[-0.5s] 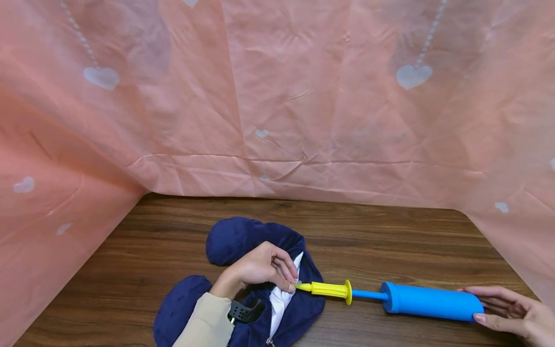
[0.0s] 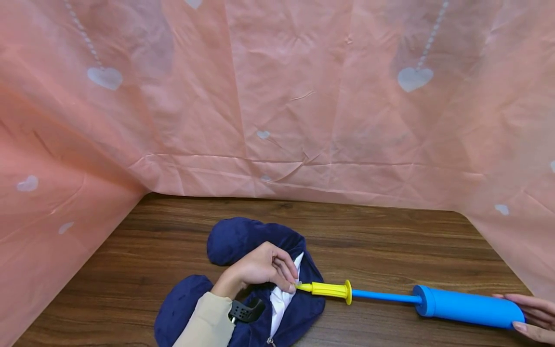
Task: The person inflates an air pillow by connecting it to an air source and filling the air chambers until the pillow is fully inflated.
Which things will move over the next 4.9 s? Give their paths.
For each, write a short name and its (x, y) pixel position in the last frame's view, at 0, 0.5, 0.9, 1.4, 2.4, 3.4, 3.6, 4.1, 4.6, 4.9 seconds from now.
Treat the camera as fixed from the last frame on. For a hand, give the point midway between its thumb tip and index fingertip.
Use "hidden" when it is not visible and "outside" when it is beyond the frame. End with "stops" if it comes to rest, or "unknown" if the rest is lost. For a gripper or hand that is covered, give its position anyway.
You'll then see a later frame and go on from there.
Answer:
blue and yellow hand pump: (447, 305) (417, 302) (393, 300) (379, 299) (446, 303) (384, 299) (377, 299) (392, 301) (438, 302) (445, 301)

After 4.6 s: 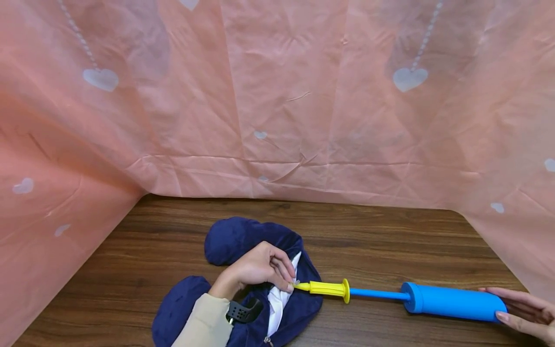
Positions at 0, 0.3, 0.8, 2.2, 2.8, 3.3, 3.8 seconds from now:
blue and yellow hand pump: (435, 301) (442, 299) (409, 299) (424, 302) (424, 302) (425, 301) (390, 299)
right hand: (494, 297) (499, 299) (462, 297) (480, 300) unknown

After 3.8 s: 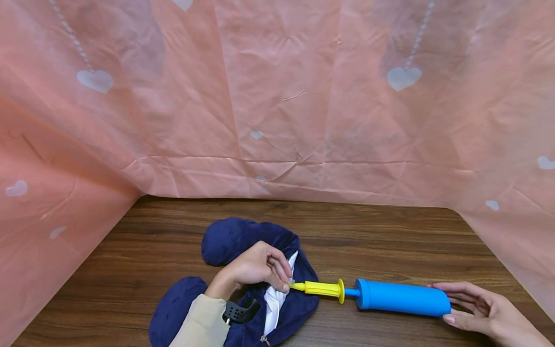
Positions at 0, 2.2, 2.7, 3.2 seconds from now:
blue and yellow hand pump: (387, 297) (432, 301) (430, 301) (392, 301)
right hand: (443, 299) (495, 300) (489, 300) (450, 304)

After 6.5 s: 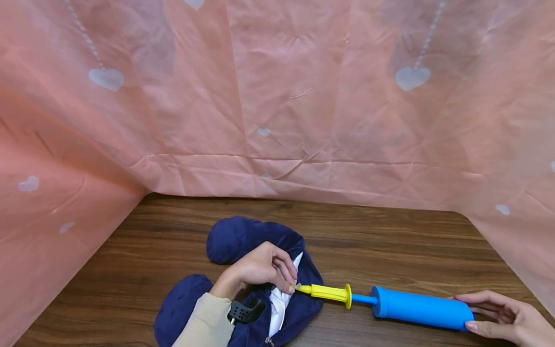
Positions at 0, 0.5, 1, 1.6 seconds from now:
blue and yellow hand pump: (404, 307) (413, 306) (421, 306) (376, 300)

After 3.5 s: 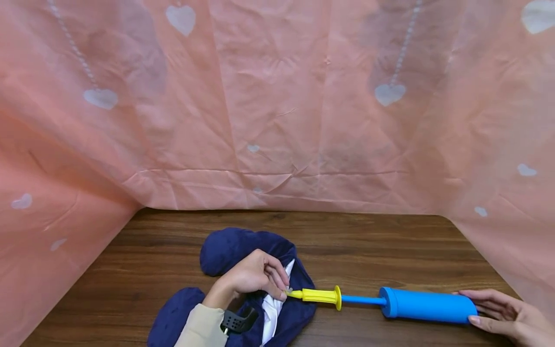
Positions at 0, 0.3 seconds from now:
blue and yellow hand pump: (411, 305) (389, 303)
right hand: (463, 303) (444, 303)

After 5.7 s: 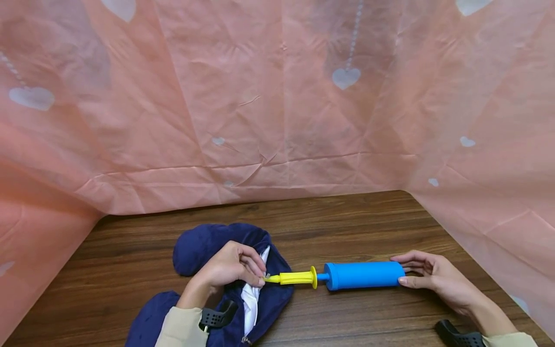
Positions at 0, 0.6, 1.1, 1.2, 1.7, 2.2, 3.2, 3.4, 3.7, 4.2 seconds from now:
blue and yellow hand pump: (350, 276) (339, 276) (355, 276) (365, 274) (394, 273) (381, 272) (339, 277) (339, 277) (353, 276) (383, 274)
right hand: (401, 268) (389, 268) (405, 267) (414, 267) (442, 264) (429, 264) (388, 271) (390, 270) (402, 268) (433, 267)

